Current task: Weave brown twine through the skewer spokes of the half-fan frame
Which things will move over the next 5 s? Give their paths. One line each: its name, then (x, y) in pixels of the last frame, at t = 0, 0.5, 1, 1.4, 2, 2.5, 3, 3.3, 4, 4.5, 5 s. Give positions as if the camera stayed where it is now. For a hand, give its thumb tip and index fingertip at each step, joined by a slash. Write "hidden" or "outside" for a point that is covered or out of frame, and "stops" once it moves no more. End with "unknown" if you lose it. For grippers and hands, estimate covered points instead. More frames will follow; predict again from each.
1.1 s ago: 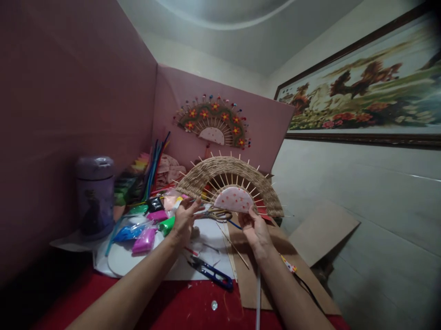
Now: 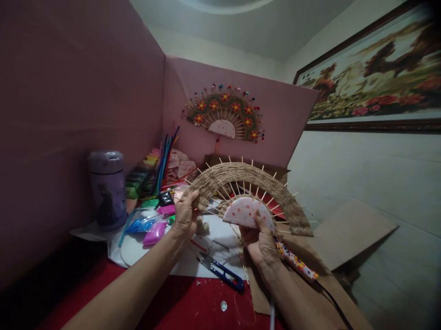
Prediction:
twine-woven half-fan frame: (246, 192) (244, 192) (243, 193) (251, 193) (259, 193) (256, 194) (255, 195) (257, 195) stops
left hand: (201, 191)/(198, 190) (199, 194)/(198, 190) (200, 194)/(199, 191) (183, 186)/(186, 188) (204, 193)/(201, 190) (206, 195)/(199, 194) (204, 193)/(201, 193) (203, 194)/(201, 193) (205, 197)/(203, 195) stops
right hand: (255, 211)/(257, 208) (253, 212)/(255, 208) (253, 212)/(255, 208) (260, 210)/(262, 208) (264, 209)/(266, 208) (261, 209)/(263, 208) (261, 210)/(263, 209) (263, 210)/(265, 208) stops

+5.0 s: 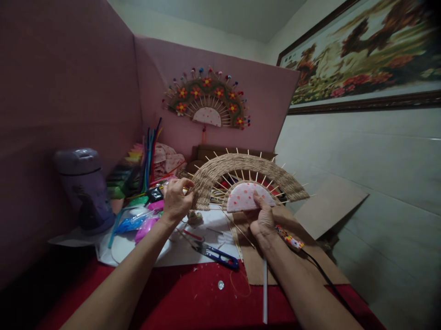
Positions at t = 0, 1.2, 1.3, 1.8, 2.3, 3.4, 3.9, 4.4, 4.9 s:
left hand: (194, 189)/(193, 188) (196, 190)/(201, 191) (195, 190)/(201, 190) (194, 191)/(199, 193) (193, 188)/(200, 189) (195, 188)/(194, 183) (198, 190)/(197, 190) stops

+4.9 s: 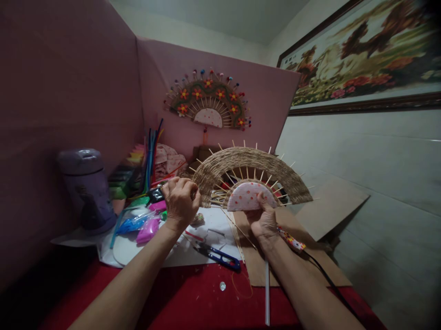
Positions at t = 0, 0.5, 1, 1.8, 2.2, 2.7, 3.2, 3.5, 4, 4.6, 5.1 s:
twine-woven half-fan frame: (250, 177) (251, 177) (253, 177) (248, 179) (247, 179) (247, 180) (257, 178) (261, 178) (268, 177) (270, 174) (267, 173)
small brown twine ball: (198, 220) (198, 220) (198, 220) (198, 220) (198, 220) (198, 220) (198, 220) (197, 216) (196, 179) (189, 176) (185, 174)
left hand: (199, 190)/(198, 192) (190, 183)/(193, 184) (183, 180)/(186, 191) (201, 189)/(201, 187) (195, 190)/(198, 186) (197, 191)/(198, 191) (181, 180)/(186, 186) (204, 212)/(202, 208) (199, 175)/(195, 179) (208, 180)/(204, 181) (212, 202)/(217, 194)
right hand: (259, 192)/(257, 190) (260, 191)/(258, 191) (265, 190)/(262, 190) (259, 192)/(256, 192) (256, 191)/(253, 192) (256, 192)/(253, 192) (267, 191)/(264, 191) (270, 191)/(268, 191) (278, 189)/(274, 189) stops

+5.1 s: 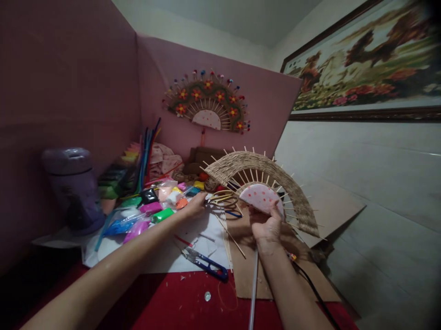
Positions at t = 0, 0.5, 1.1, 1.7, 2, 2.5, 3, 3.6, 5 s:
twine-woven half-fan frame: (261, 181) (275, 171) (268, 174) (265, 174) (264, 174) (271, 172) (269, 173) (273, 176) (251, 177)
gold-handled scissors: (215, 201) (206, 175) (186, 209) (154, 211) (152, 214) stops
tan twine ball: (210, 184) (210, 184) (210, 184) (210, 184) (210, 184) (215, 183) (213, 173) (212, 189) hidden
left hand: (205, 206)/(211, 199) (204, 187)/(209, 179) (172, 208)/(179, 209) (160, 192)/(157, 194) (179, 196)/(176, 199) (215, 188)/(216, 178) (214, 180)/(212, 172) (212, 196)/(212, 185) (196, 212)/(194, 216)
right hand: (274, 197)/(270, 196) (297, 196)/(288, 192) (291, 196)/(281, 193) (286, 196)/(278, 193) (286, 197)/(278, 193) (292, 196)/(285, 194) (290, 195)/(282, 194) (293, 197)/(284, 195) (263, 195)/(258, 193)

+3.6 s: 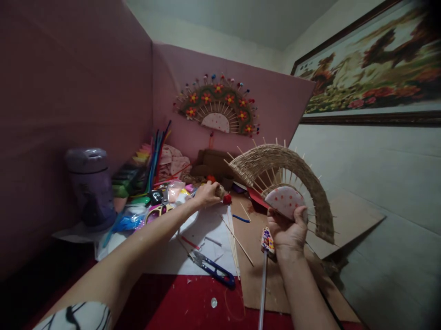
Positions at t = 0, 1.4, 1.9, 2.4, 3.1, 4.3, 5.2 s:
twine-woven half-fan frame: (284, 181) (260, 181) stops
left hand: (219, 198)/(220, 187) (203, 214)/(201, 218) (202, 217)/(200, 223) (203, 217)/(201, 223) (203, 216)/(199, 223) (206, 216)/(201, 222) (206, 216)/(203, 221)
right hand: (305, 204)/(296, 201) (274, 200)/(267, 197) (273, 200)/(265, 197) (272, 201)/(266, 197) (272, 200)/(264, 197) (268, 201)/(264, 198) (263, 201)/(260, 201)

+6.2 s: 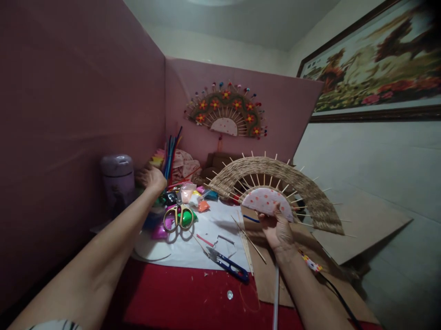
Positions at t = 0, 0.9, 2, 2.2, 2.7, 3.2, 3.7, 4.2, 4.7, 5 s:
twine-woven half-fan frame: (269, 186) (271, 184) (329, 169) (328, 169) (301, 167) (274, 171) (262, 177) (259, 180) (259, 181) (254, 181)
long pack of multicolored clay: (149, 171) (152, 157) (228, 191) (222, 194) (217, 206) (216, 208) (210, 208) (204, 206) (206, 207) (208, 208)
left hand: (152, 171)/(148, 169) (157, 162)/(153, 154) (225, 201)/(225, 186) (215, 204)/(217, 189) (209, 211)/(214, 199) (207, 214)/(214, 202) (197, 214)/(202, 200) (191, 213)/(191, 192) unknown
right hand: (276, 202)/(273, 201) (278, 202)/(274, 199) (345, 204)/(335, 201) (344, 205)/(334, 201) (321, 201)/(310, 198) (294, 200)/(290, 196) (281, 199)/(274, 195) (275, 202)/(270, 199) (275, 202)/(269, 199) (270, 202)/(266, 200)

